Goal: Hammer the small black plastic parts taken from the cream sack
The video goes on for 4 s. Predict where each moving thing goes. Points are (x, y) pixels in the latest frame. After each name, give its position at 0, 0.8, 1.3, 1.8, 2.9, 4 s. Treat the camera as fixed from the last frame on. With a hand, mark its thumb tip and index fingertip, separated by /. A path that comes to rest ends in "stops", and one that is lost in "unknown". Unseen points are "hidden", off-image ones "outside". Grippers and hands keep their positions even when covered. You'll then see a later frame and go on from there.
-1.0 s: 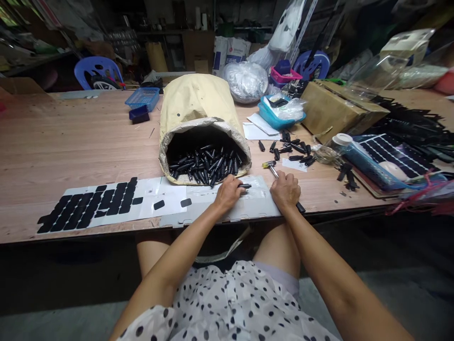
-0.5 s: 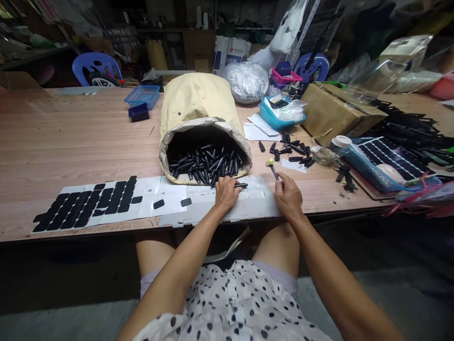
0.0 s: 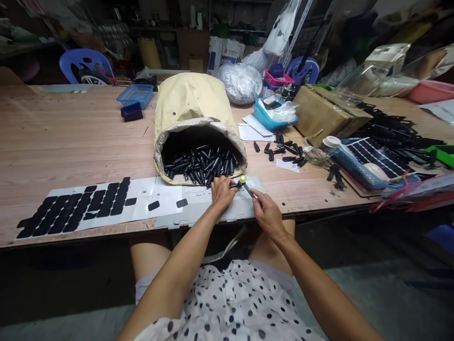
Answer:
small yellow-faced hammer: (250, 192) (269, 176) (267, 174) (267, 175) (266, 175) (264, 178)
black plastic part: (235, 186) (236, 186) (231, 255) hidden hidden hidden
left hand: (234, 189)/(235, 186) (234, 188)/(235, 186) (227, 257)/(230, 254) (214, 235)/(216, 235) (208, 168)/(210, 166) (234, 187)/(235, 185)
right hand: (255, 198)/(248, 189) (269, 179)/(266, 173) (268, 178)/(266, 174) (268, 179)/(266, 174) (267, 178)/(266, 173) (267, 184)/(261, 176)

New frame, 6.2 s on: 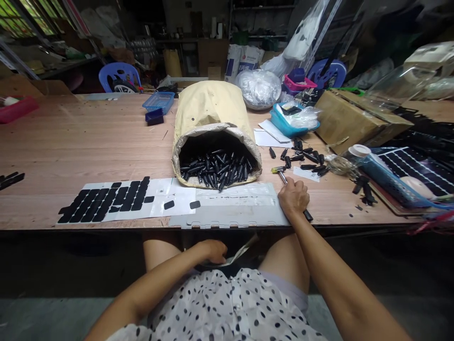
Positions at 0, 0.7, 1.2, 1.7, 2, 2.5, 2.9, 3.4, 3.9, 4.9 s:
small yellow-faced hammer: (284, 180) (284, 180) (283, 181) (270, 193) (264, 200) (276, 183) (282, 181) stops
left hand: (225, 270)/(222, 267) (221, 169)/(219, 168) (247, 192)/(247, 191) (244, 194)/(246, 191) (244, 195)/(246, 191) (246, 195)/(246, 191) (253, 197)/(252, 196) (224, 234)/(226, 233) (227, 253)/(229, 252) (233, 176)/(232, 175)
right hand: (285, 185)/(284, 180) (284, 185)/(283, 181) (284, 185)/(282, 180) (275, 200)/(268, 190) (268, 207)/(260, 197) (279, 192)/(274, 183) (284, 186)/(282, 180) stops

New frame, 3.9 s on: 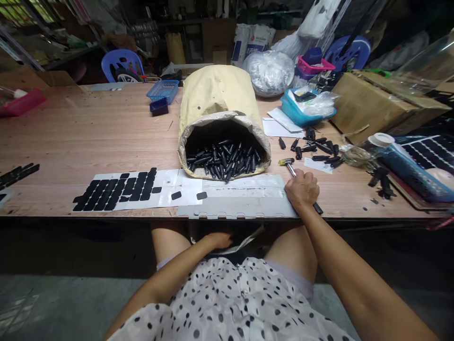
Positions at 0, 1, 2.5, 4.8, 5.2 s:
small yellow-faced hammer: (293, 172) (291, 172) (270, 190) (292, 175) (291, 175)
black plastic part: hidden (238, 163) (254, 181) hidden hidden
left hand: (233, 242)/(235, 242) (239, 167)/(239, 166) (252, 183)/(254, 181) unknown
right hand: (292, 178)/(293, 173) (290, 178)/(291, 172) (274, 197)/(265, 187) (293, 179)/(292, 173) (292, 179)/(292, 173)

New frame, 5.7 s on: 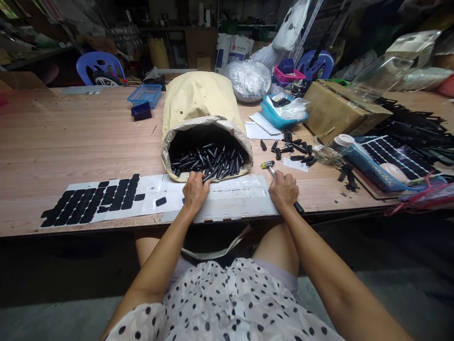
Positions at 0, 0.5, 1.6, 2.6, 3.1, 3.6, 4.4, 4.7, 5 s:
small yellow-faced hammer: (274, 174) (274, 176) (256, 191) (272, 176) stops
black plastic part: (208, 177) (243, 184) (242, 183) (247, 188) hidden hidden hidden hidden hidden
black plastic part: hidden hidden hidden hidden hidden hidden hidden (228, 166) (239, 183)
left hand: (207, 181)/(206, 178) (240, 187)/(240, 184) (240, 186)/(241, 183) (242, 195)/(246, 190) unknown
right hand: (275, 179)/(274, 173) (274, 179)/(274, 174) (259, 198)/(251, 189) (274, 181)/(272, 175) stops

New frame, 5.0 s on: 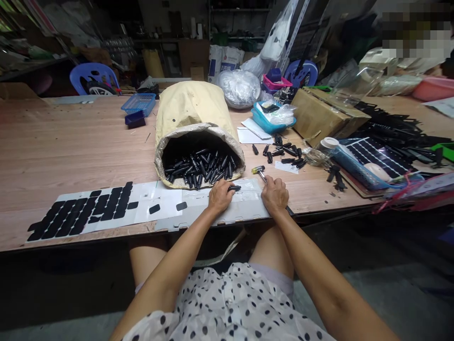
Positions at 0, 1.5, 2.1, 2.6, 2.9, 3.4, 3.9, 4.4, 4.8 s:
small yellow-faced hammer: (264, 179) (272, 176) stops
black plastic part: (234, 188) (236, 188) (229, 249) hidden hidden hidden hidden hidden hidden
left hand: (231, 191)/(234, 187) (236, 192)/(236, 189) (227, 250)/(229, 247) (205, 228)/(210, 221) (225, 268)/(229, 264) (230, 170)/(232, 172) (231, 170)/(231, 176) (235, 190)/(236, 189) (234, 190)/(235, 187)

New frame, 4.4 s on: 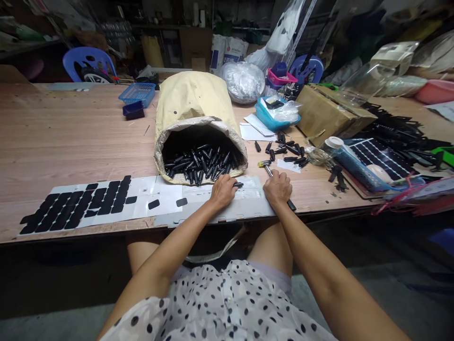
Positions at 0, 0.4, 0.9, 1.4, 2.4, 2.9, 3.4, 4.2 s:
small yellow-faced hammer: (270, 174) (273, 172) (253, 191) (249, 192) (268, 177) stops
black plastic part: (237, 185) (236, 185) (236, 184) (236, 184) (250, 248) hidden hidden hidden
left hand: (236, 187)/(237, 186) (234, 186)/(236, 184) (236, 186)/(237, 184) (235, 187)/(236, 185) (245, 250)/(248, 243) (213, 225)/(214, 219) (218, 237)/(222, 235) (220, 174)/(220, 174)
right hand: (271, 178)/(270, 174) (273, 179)/(270, 171) (257, 198)/(249, 187) (254, 197)/(246, 187) (269, 182)/(267, 176) stops

